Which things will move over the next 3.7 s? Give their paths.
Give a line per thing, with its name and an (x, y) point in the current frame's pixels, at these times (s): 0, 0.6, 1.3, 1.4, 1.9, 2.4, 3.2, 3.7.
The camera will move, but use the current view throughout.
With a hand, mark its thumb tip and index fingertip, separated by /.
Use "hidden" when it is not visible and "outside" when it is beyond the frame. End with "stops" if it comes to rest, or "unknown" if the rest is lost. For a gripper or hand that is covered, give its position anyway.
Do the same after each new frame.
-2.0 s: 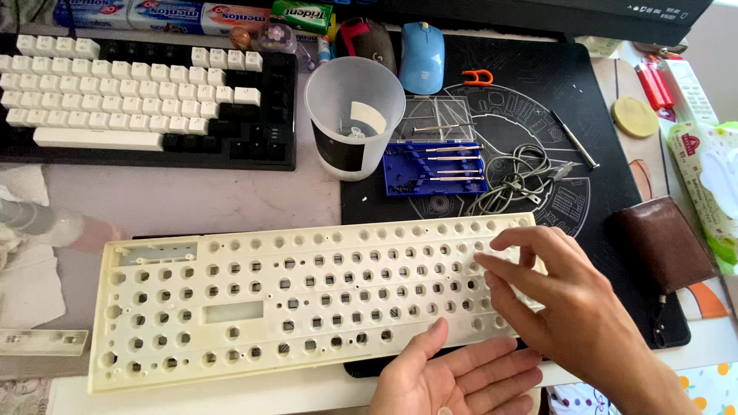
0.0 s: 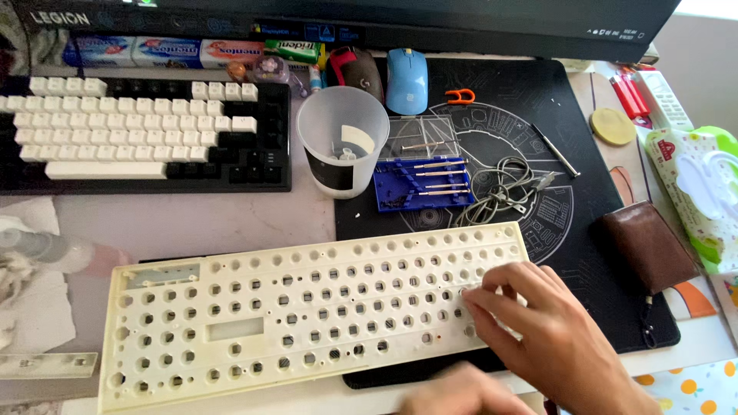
translucent plastic cup with black label: (343, 141) (343, 141) (389, 193) (398, 200) (418, 193) (377, 176) (387, 174) (370, 175)
bunch of small translucent rubber domes: (345, 152) (345, 152) (363, 177) (370, 186) hidden hidden hidden hidden
left hand: outside (366, 199)/(276, 106) (395, 248)/(373, 139) (397, 258)/(392, 155) (409, 252)/(418, 163) (383, 229)/(352, 97) (369, 232)/(383, 110) (363, 227)/(345, 95)
right hand: (470, 304)/(469, 301) (461, 327)/(464, 296) (505, 316)/(497, 282) (518, 303)/(487, 283) (390, 228)/(367, 236) (384, 195)/(375, 209) (359, 209)/(351, 211) (348, 189)/(360, 202)

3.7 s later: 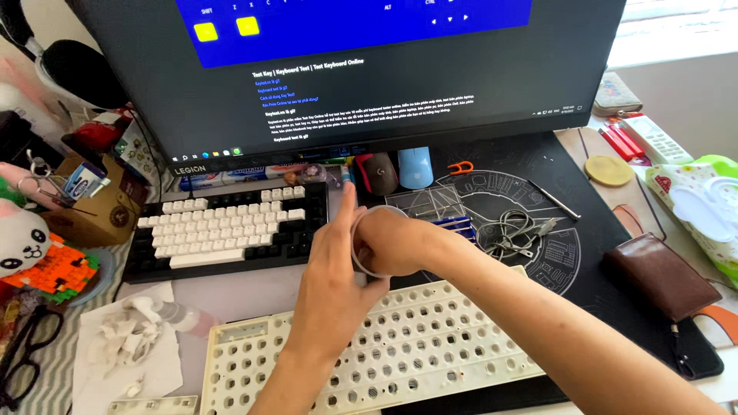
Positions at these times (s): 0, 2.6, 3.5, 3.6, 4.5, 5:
translucent plastic cup with black label: (376, 240) (335, 224) stops
bunch of small translucent rubber domes: hidden hidden (370, 355) (370, 353) (345, 342) (348, 342)
right hand: (370, 253)/(379, 262) (462, 316)/(460, 320) (458, 289)/(459, 289) (448, 286)/(450, 287) (455, 308)/(458, 299) (456, 322)/(451, 297)

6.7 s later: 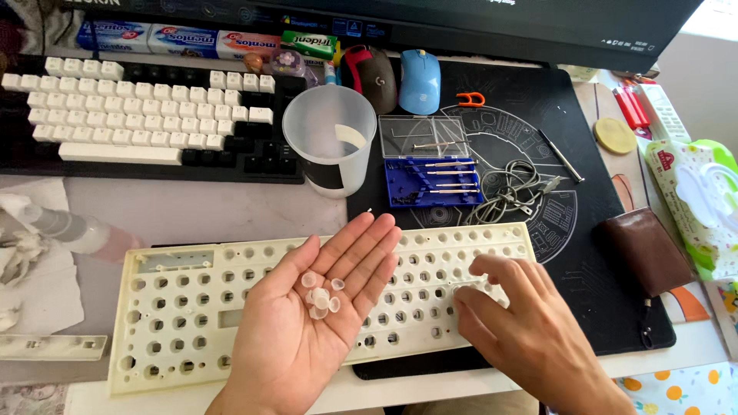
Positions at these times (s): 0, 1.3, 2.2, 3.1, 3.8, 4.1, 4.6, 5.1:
bunch of small translucent rubber domes: (321, 297) (363, 319) (312, 291) (321, 290) (366, 323) (375, 326) (344, 303) (343, 302)
left hand: (318, 239)/(370, 218) (361, 258)/(417, 242) (307, 231)/(363, 210) (315, 230)/(372, 211) (367, 260)/(428, 247) (377, 264)/(435, 253) (341, 242)/(396, 226) (339, 240)/(396, 223)
right hand: (460, 304)/(464, 295) (398, 336)/(397, 325) (473, 310)/(479, 318) (476, 311)/(469, 308) (382, 341)/(383, 330) (397, 337)/(397, 326) (464, 315)/(468, 313) (456, 328)/(460, 319)

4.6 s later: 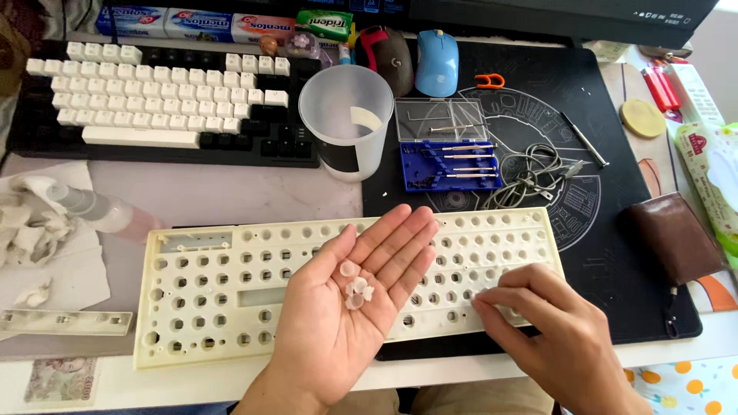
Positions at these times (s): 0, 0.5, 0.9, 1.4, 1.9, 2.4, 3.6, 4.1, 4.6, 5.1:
bunch of small translucent rubber domes: (356, 288) (356, 287) (356, 286) (354, 286) (396, 319) hidden (375, 291) (360, 277) (360, 276) (374, 284)
left hand: (353, 227)/(410, 211) (352, 225)/(409, 209) (351, 224)/(409, 207) (350, 224)/(408, 207) (395, 255)/(456, 243) (408, 257)/(441, 241) (436, 277)/(446, 268) (415, 257)/(428, 245) (415, 256)/(428, 243) (428, 269)/(444, 255)
right hand: (478, 302)/(482, 301) (470, 315)/(474, 306) (481, 311)/(484, 306) (488, 303)/(487, 297) (416, 338)/(414, 329) (488, 279)/(491, 283) (484, 275)/(494, 275) (466, 290)/(469, 290) (474, 288)/(472, 283) (479, 282)/(477, 268)

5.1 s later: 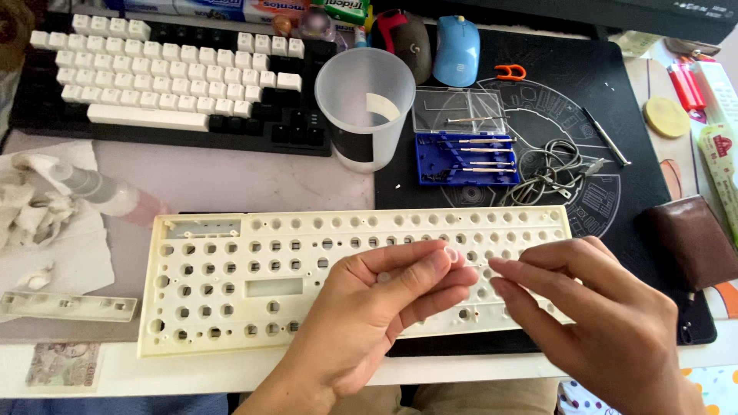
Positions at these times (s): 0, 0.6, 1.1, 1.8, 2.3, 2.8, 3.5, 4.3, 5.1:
bunch of small translucent rubber domes: (384, 277) (360, 273) (339, 270) (392, 302) (352, 281) (318, 271) (307, 263) (321, 259) (410, 323)
left hand: (441, 263)/(457, 249) (416, 239)/(451, 245) (342, 202)/(393, 206) (379, 224)/(456, 224) (353, 206)/(415, 198) (327, 200)/(330, 217) (314, 191)/(323, 204) (321, 191)/(348, 195) (394, 232)/(478, 239)
right hand: (494, 279)/(493, 264) (500, 252)/(507, 258) (470, 263)/(475, 262) (437, 299)/(432, 287) (510, 246)/(501, 255) (450, 325)/(448, 312) (424, 321)/(431, 317) (427, 311)/(433, 305) (435, 313)/(428, 305)

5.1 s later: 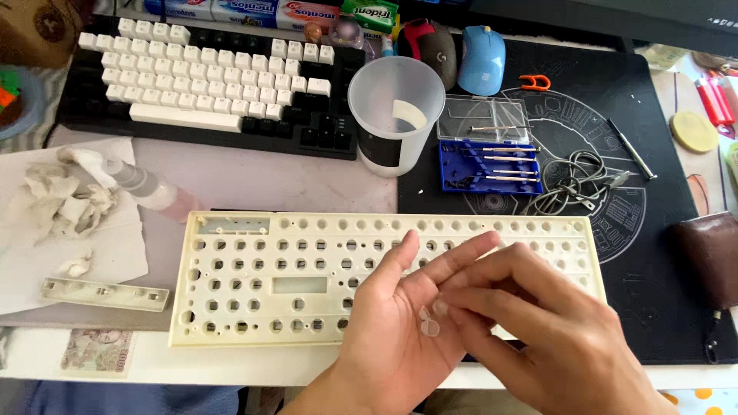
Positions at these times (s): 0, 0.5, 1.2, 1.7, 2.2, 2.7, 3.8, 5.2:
bunch of small translucent rubber domes: (430, 320) hidden hidden hidden hidden hidden (384, 280) (345, 266)
left hand: (418, 231)/(500, 241) (499, 289)/(527, 287) (461, 257)/(483, 252) (401, 214)/(426, 213) (417, 223)/(439, 223) (434, 232)/(418, 265) (373, 202)/(441, 198) (319, 193)/(380, 173)
right hand: (457, 311)/(450, 302) (520, 293)/(518, 276) (531, 262)/(536, 264) (488, 249)/(488, 249) (491, 207)/(486, 215) (463, 240)/(467, 237) (501, 264)/(495, 257) (485, 255)/(484, 259)

